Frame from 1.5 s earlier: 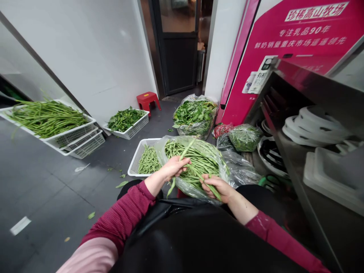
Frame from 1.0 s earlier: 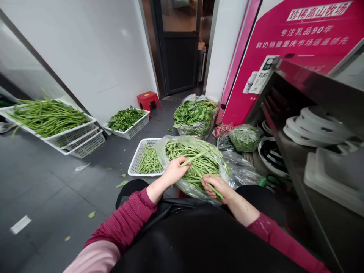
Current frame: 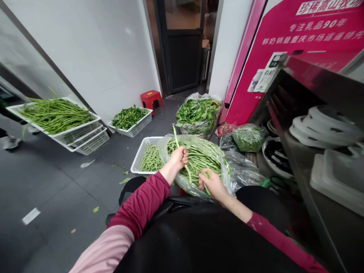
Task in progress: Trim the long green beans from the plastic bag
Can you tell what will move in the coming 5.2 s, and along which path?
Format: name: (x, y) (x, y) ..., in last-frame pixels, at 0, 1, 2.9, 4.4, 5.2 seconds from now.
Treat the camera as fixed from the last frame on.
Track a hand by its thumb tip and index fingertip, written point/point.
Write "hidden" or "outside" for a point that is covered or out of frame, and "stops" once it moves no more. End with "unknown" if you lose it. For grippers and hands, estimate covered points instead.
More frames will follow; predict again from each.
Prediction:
bunch of snapped green bean pieces: (206, 184) (207, 186) (210, 184) (227, 176) (220, 185)
long green bean: (182, 155) (193, 163) (193, 168) (205, 163) (196, 174)
left hand: (189, 147)/(185, 153) (193, 148)/(198, 158) (192, 161)/(193, 164) (192, 168)/(193, 168) (189, 168)/(191, 168)
right hand: (201, 173)/(204, 173) (203, 170)/(201, 175) (203, 169)/(206, 174) (223, 164)/(224, 164) (211, 168)/(209, 175)

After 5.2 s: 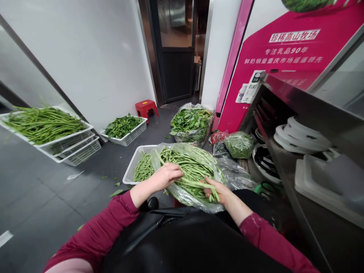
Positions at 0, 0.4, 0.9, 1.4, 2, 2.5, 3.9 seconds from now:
bunch of snapped green bean pieces: (213, 193) (210, 193) (209, 202) (211, 193) (210, 205) (212, 200) (221, 198)
long green bean: hidden hidden (193, 187) (193, 180) (195, 192) (192, 182) hidden
left hand: (181, 177)/(184, 177) (183, 176)/(183, 175) (195, 187)/(195, 181) (186, 181)/(183, 181) (192, 190)/(190, 188) (191, 180)/(185, 185) (191, 174)/(191, 174)
right hand: (203, 177)/(202, 184) (201, 180)/(204, 185) (197, 190)/(198, 194) (206, 177)/(209, 183) (200, 194)/(197, 198) (203, 191)/(204, 192) (210, 188)/(208, 188)

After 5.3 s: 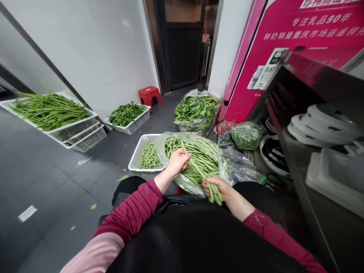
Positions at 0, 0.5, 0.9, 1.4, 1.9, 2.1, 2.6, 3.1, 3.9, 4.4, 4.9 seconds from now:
bunch of snapped green bean pieces: (214, 192) (212, 185) (211, 194) (209, 185) (208, 185) (214, 170) (147, 140) hidden hidden hidden hidden
long green bean: (193, 165) (198, 177) (195, 172) (198, 177) (198, 179) (203, 166) hidden hidden hidden hidden hidden
long green bean: hidden hidden hidden hidden hidden hidden hidden hidden hidden (193, 164) (199, 173)
left hand: (192, 153)/(187, 156) (198, 168)/(193, 173) (191, 157)/(189, 160) (201, 166)/(196, 170) (200, 168)/(198, 170) (195, 161)/(197, 161) (193, 181)/(191, 182) (189, 181)/(188, 183) (190, 162)/(190, 161) (181, 156)/(182, 155) (186, 161)/(188, 160)
right hand: (207, 179)/(206, 183) (207, 173)/(207, 176) (201, 182)/(203, 187) (202, 173)/(201, 175) (197, 174)/(198, 175) (208, 160)/(210, 161) (139, 132)/(142, 132) (140, 147)/(140, 145) (209, 182)/(206, 178) (207, 173)/(210, 180) (202, 170)/(199, 180)

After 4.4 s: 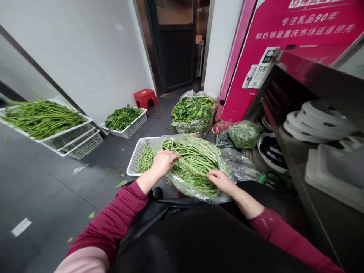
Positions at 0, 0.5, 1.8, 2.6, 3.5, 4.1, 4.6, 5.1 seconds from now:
long green bean: (192, 168) (198, 177) (200, 176) (198, 172) hidden hidden hidden hidden
bunch of snapped green bean pieces: hidden hidden hidden (207, 191) (213, 177) (216, 181) (215, 186) (212, 178)
long green bean: hidden hidden hidden hidden hidden (200, 178) (193, 170) (197, 175)
left hand: (179, 160)/(180, 158) (185, 165)/(186, 164) (192, 182)/(189, 183) (196, 170)/(196, 174) (191, 173)/(189, 173) (194, 177)/(195, 175) (182, 169)/(181, 169) (191, 179)/(185, 183)
right hand: (207, 176)/(210, 183) (201, 173)/(199, 184) unknown

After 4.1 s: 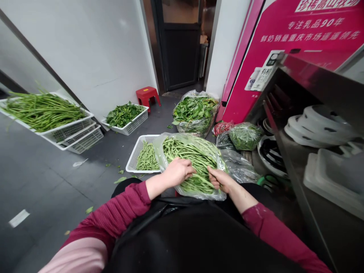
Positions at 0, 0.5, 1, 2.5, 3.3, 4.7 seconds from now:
bunch of snapped green bean pieces: (215, 180) (214, 185) (211, 177) (216, 185) (217, 182) (208, 189)
long green bean: (199, 177) (193, 169) (196, 173) hidden hidden hidden
left hand: (194, 175)/(194, 173) (182, 167)/(181, 167) (190, 177)/(185, 181) (184, 179)/(184, 180) (186, 168)/(184, 168) (185, 172)/(184, 173)
right hand: (205, 169)/(209, 177) (204, 169)/(210, 176) (207, 160)/(209, 167) (208, 175)/(211, 174) (207, 176)/(208, 177) (196, 177)/(199, 183)

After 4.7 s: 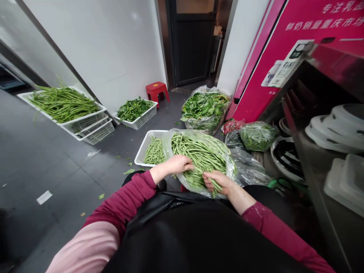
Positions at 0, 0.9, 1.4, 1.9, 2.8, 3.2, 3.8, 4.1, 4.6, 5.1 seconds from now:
bunch of snapped green bean pieces: (215, 187) (217, 187) (217, 189) (209, 187) (222, 181) (233, 178) (229, 167) (224, 178) (215, 184) (227, 172)
long green bean: (198, 171) (201, 171) (203, 175) (204, 176) hidden hidden hidden hidden hidden hidden
long green bean: hidden hidden hidden hidden hidden hidden hidden hidden (203, 173) (205, 165)
left hand: (193, 168)/(192, 169) (198, 167)/(192, 170) (199, 175)/(195, 179) (202, 173)/(202, 177) (192, 180)/(191, 180) (197, 161)/(198, 161) (196, 164)/(198, 163) (199, 166)/(200, 166) (201, 171)/(202, 169) (194, 165)/(188, 166)
right hand: (203, 174)/(206, 180) (207, 174)/(212, 181) (208, 175)/(213, 183) (201, 174)/(203, 179) (214, 179)/(217, 181) (227, 168)/(225, 167) (221, 167)/(222, 169) (215, 167)/(217, 170) (208, 179)/(207, 181) (222, 161)/(223, 167)

